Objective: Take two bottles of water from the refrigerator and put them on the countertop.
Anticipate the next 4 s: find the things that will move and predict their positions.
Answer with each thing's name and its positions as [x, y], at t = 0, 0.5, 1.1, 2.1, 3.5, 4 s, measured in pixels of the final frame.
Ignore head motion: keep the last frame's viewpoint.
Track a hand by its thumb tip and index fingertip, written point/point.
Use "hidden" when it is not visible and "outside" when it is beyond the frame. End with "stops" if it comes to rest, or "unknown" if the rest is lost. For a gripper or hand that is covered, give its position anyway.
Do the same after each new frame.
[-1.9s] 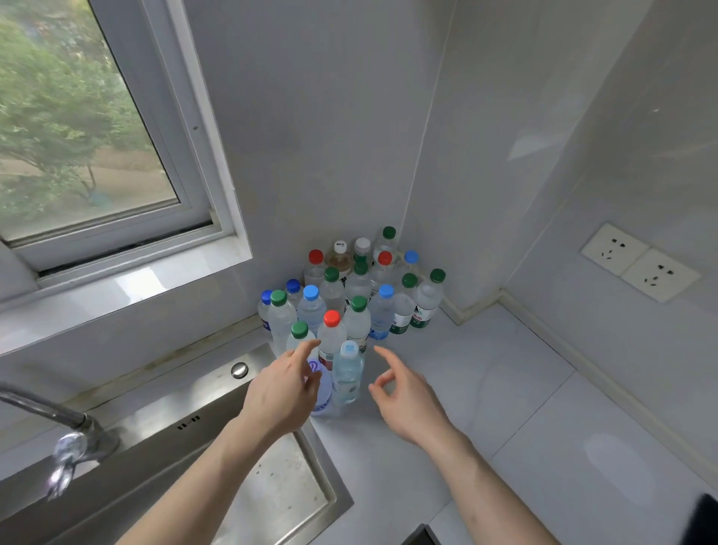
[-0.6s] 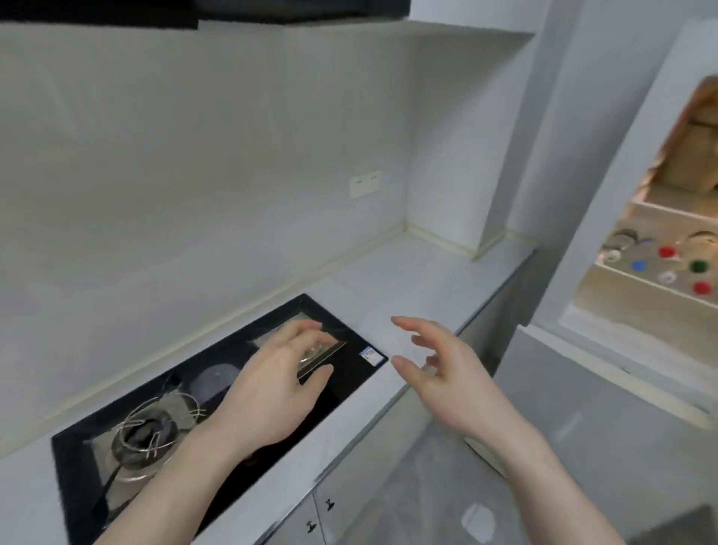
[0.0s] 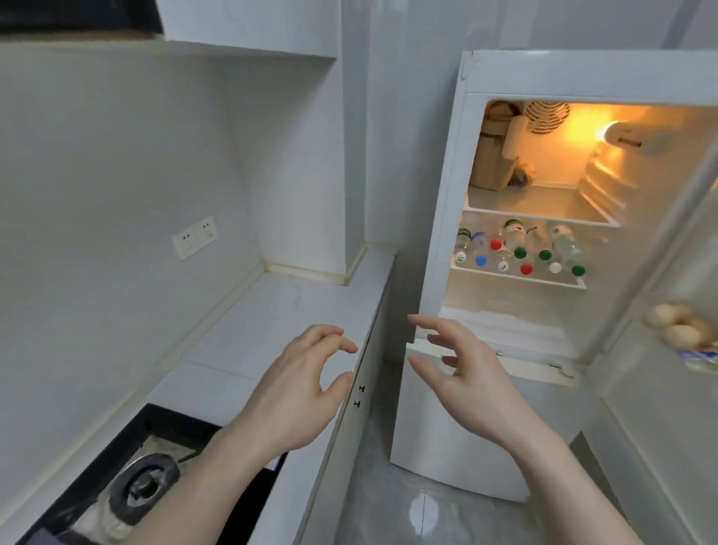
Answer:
clear bottle with red cap: [496, 236] [496, 236] [496, 236] [496, 236] [496, 229] [473, 294]
green-capped bottle with green and white label: [515, 237] [515, 237] [515, 237] [515, 237] [539, 229] [508, 303]
left hand: [350, 368]/[358, 349] [399, 322]/[407, 308] [481, 279]/[486, 265] [501, 245]/[505, 235] [503, 230]/[503, 225] [476, 281]/[475, 279]
right hand: [414, 354]/[410, 316] [466, 308]/[466, 278] [534, 266]/[534, 243] [525, 250]/[530, 237] [551, 233]/[551, 228] [505, 274]/[508, 277]

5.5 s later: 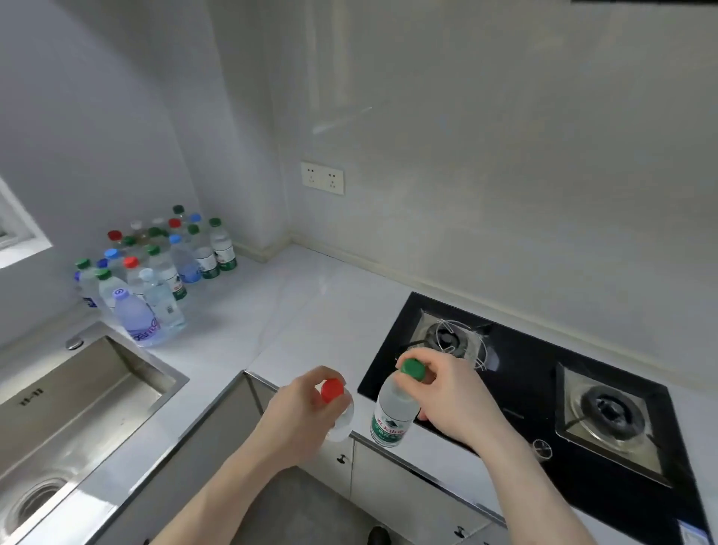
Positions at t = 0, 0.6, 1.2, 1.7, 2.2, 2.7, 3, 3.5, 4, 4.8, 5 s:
clear bottle with red cap: [337, 414] [265, 327] [215, 282] [181, 267] [173, 276] [169, 278] [165, 274] [158, 250] hidden hidden hidden
green-capped bottle with green and white label: [396, 407] [312, 303] [258, 260] [210, 245] [188, 247] [175, 250] [174, 250] [173, 233] hidden hidden hidden
left hand: [345, 391]/[344, 390] [271, 318]/[267, 313] [219, 269]/[212, 270] [188, 260]/[184, 258] [178, 272]/[174, 267] [173, 272]/[167, 269] [168, 267]/[165, 264] [215, 245]/[222, 235] [387, 288]/[402, 278] outside outside
right hand: [397, 373]/[398, 369] [304, 289]/[306, 289] [253, 255]/[256, 255] [215, 244]/[217, 243] [192, 246]/[195, 245] [180, 248]/[182, 247] [182, 250]/[183, 241] [250, 247]/[253, 231] [426, 308]/[438, 280] outside unknown

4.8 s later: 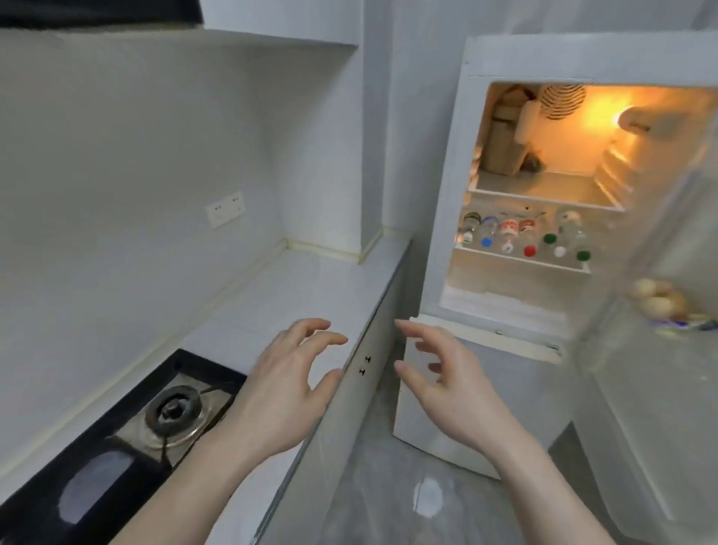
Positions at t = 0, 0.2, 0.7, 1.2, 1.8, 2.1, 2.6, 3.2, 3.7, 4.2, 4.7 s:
clear bottle with green cap: [547, 227] [547, 227] [547, 227] [547, 227] [547, 227] [547, 227] [554, 225] [539, 217] [537, 212] [475, 247] [390, 299]
pale blue bottle with light blue cap: [571, 227] [571, 227] [571, 227] [571, 227] [571, 227] [571, 227] [571, 227] [578, 225] [578, 220] [536, 227] [425, 282]
left hand: [338, 367]/[347, 337] [387, 320]/[397, 291] [422, 261]/[432, 243] [479, 240]/[488, 226] [544, 243]/[550, 229] [556, 241]/[561, 229] [564, 232]/[565, 232] [540, 219]/[541, 216] [528, 211]/[530, 207] [478, 224]/[477, 230] [392, 278]/[391, 285]
right hand: [400, 363]/[396, 322] [442, 322]/[441, 287] [475, 257]/[480, 230] [522, 233]/[527, 211] [566, 237]/[574, 222] [573, 243]/[584, 229] [574, 240]/[590, 232] [575, 235]/[585, 241] [586, 231]/[591, 234] [557, 226]/[559, 226] [427, 268]/[431, 270]

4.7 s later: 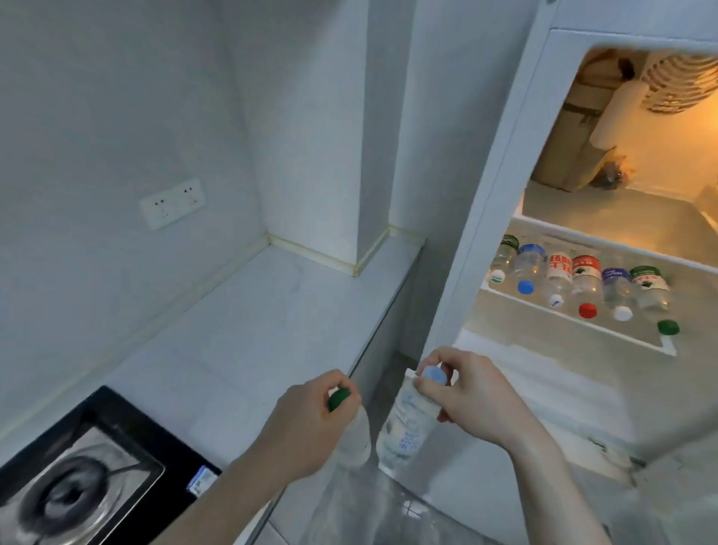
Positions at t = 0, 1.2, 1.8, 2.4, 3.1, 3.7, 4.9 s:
clear bottle with green cap: [350, 429] outside hidden hidden hidden hidden hidden
pale blue bottle with light blue cap: [411, 419] outside hidden hidden hidden hidden hidden
right hand: [417, 381]/[425, 385] outside unknown

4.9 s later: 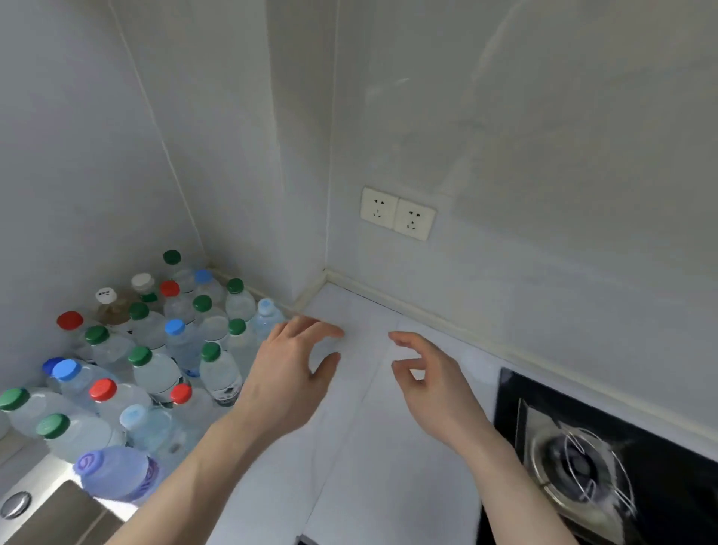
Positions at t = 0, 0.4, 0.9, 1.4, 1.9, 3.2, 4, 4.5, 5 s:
left hand: [335, 354]/[343, 333] outside unknown
right hand: [400, 360]/[389, 334] outside unknown

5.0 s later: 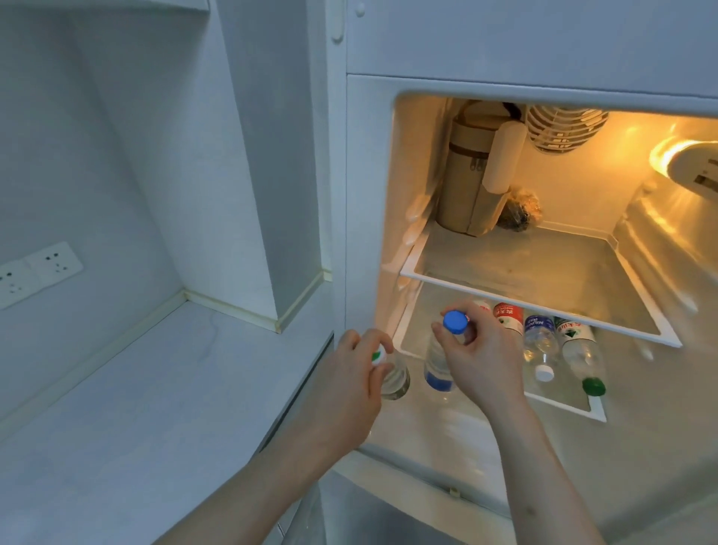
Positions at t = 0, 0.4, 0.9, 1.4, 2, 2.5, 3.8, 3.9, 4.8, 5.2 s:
white-capped bottle with dark green label: [390, 374] [254, 504] outside hidden hidden hidden hidden hidden hidden hidden
blue-capped bottle with blue label: [444, 354] [334, 447] outside hidden hidden hidden hidden hidden hidden hidden
left hand: [386, 355]/[393, 348] [247, 486]/[243, 482] outside unknown
right hand: [438, 324]/[446, 314] [327, 427]/[326, 419] outside unknown

